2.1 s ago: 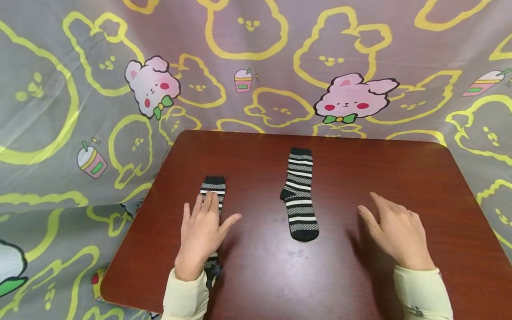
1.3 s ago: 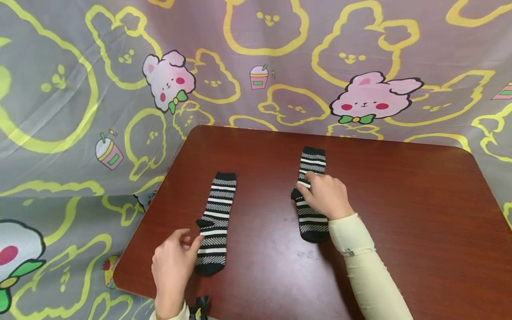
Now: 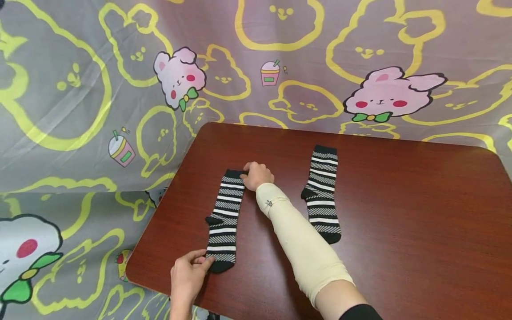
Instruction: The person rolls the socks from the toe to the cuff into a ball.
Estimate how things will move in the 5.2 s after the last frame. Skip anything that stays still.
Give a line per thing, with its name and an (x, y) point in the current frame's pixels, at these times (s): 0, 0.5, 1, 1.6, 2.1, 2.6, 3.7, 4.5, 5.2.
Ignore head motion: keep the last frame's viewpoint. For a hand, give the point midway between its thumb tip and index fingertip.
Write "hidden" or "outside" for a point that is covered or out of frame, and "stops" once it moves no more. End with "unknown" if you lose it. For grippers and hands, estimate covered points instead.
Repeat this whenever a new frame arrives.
black and white striped sock: (225, 220) (225, 219) (229, 213) (260, 199) (301, 187) (325, 187) (323, 194) (323, 196) (327, 194)
left hand: (209, 255) (211, 249) (216, 245) (250, 230) (293, 219) (319, 219) (321, 219) (320, 226) (315, 217)
right hand: (242, 172) (240, 174) (236, 165) (271, 146) (312, 135) (339, 137) (338, 150) (337, 150) (359, 174)

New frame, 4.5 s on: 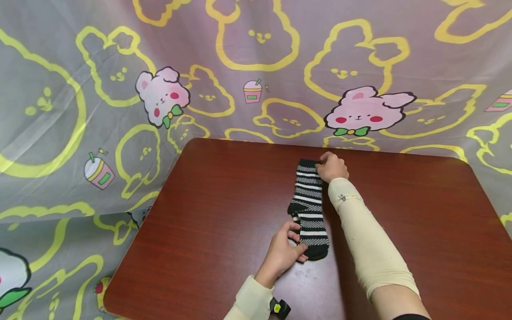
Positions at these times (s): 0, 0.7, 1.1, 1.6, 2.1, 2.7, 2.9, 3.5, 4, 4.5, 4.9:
black and white striped sock: (302, 218) (302, 218) (302, 218) (307, 219) (308, 223) (324, 220) stops
left hand: (305, 239) (297, 232) (310, 260) (312, 255) (310, 254) (313, 241) (310, 236) (311, 245) (312, 249) (310, 246) (311, 238)
right hand: (320, 162) (339, 187) (328, 250) (323, 254) (322, 255) (323, 243) (321, 239) (320, 235) (323, 251) (323, 250) (325, 244)

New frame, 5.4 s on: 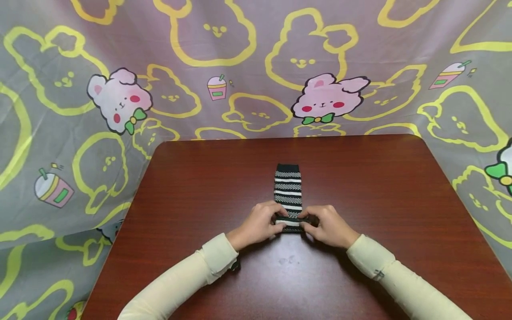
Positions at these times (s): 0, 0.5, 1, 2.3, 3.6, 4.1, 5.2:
black and white striped sock: (288, 200) (288, 199) (288, 199) (290, 200) (290, 205) (290, 204) (288, 216)
black and white striped sock: (288, 204) (288, 203) (288, 203) (290, 206) (290, 208) (290, 207) (288, 219)

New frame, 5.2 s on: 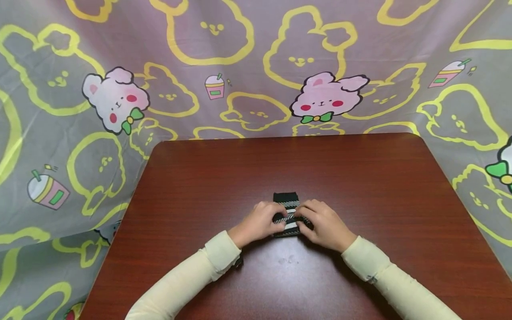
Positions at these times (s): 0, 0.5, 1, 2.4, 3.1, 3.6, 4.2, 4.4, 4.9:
left hand: (286, 220) (286, 222) (286, 230) (282, 208) (285, 212) (288, 221) (284, 215) stops
right hand: (296, 221) (296, 230) (294, 233) (294, 211) (291, 220) (292, 220) (292, 218) (292, 214) (293, 209)

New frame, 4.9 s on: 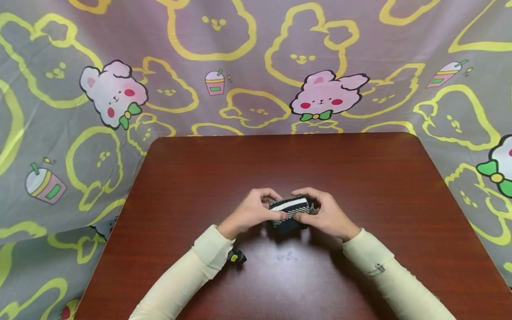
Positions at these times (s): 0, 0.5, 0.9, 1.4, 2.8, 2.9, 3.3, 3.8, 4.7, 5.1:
black and white striped sock: (290, 212) (293, 204) (295, 202) (299, 195) (297, 223) (296, 225) (296, 219) (292, 217) (301, 211) (303, 214)
black and white striped sock: (290, 212) (293, 204) (295, 202) (299, 195) (297, 223) (296, 225) (296, 219) (292, 217) (301, 211) (303, 214)
left hand: (286, 211) (292, 206) (290, 204) (288, 195) (288, 191) (289, 193) (292, 202) (293, 205) (284, 210) (287, 220)
right hand: (293, 206) (302, 192) (302, 197) (302, 197) (299, 224) (296, 230) (302, 214) (301, 206) (306, 201) (306, 202)

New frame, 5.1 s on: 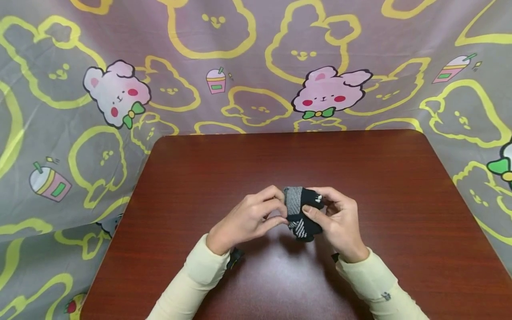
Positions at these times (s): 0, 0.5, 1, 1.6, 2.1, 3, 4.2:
black and white striped sock: (303, 212) (303, 207) (311, 189) (302, 183) (300, 195) (288, 188) (273, 187)
black and white striped sock: (303, 212) (303, 207) (311, 189) (302, 183) (300, 195) (288, 188) (273, 187)
left hand: (286, 218) (282, 207) (279, 212) (302, 211) (280, 187) (279, 190) (268, 184)
right hand: (306, 200) (310, 194) (326, 177) (311, 175) (305, 183) (304, 209) (319, 202)

